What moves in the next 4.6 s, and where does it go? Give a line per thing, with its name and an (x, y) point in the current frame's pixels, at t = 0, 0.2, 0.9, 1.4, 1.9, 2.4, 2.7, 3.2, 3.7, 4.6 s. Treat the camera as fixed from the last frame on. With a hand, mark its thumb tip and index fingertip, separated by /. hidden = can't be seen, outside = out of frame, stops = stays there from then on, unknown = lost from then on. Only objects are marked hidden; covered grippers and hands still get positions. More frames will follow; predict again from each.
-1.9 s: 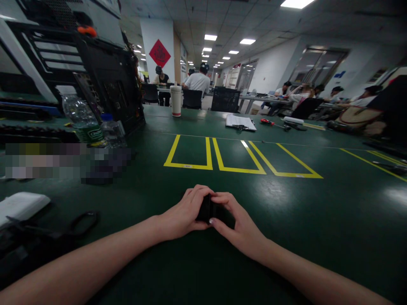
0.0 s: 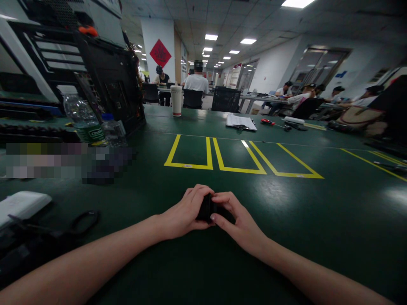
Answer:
left hand: (211, 224)/(217, 195) (210, 225)/(217, 195) (210, 225)/(216, 195) (212, 227)/(217, 195) (211, 228)/(219, 194) (206, 230)/(220, 195) (206, 230)/(215, 184) (206, 228)/(208, 197) (206, 227)/(206, 198) (206, 230)/(206, 201)
right hand: (215, 217)/(213, 203) (213, 217)/(211, 198) (215, 219)/(213, 201) (211, 214)/(210, 202) (211, 218)/(209, 204) (209, 221)/(209, 205) (208, 223)/(209, 206) (210, 222)/(209, 207) (212, 219)/(209, 206) (211, 222)/(211, 211)

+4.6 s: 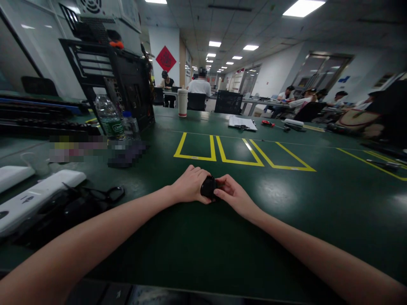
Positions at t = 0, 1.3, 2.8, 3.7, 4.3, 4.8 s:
right hand: (216, 191)/(216, 185) (216, 197)/(216, 189) (216, 199)/(216, 190) (215, 201)/(215, 189) (215, 204)/(215, 190) (215, 200)/(214, 189)

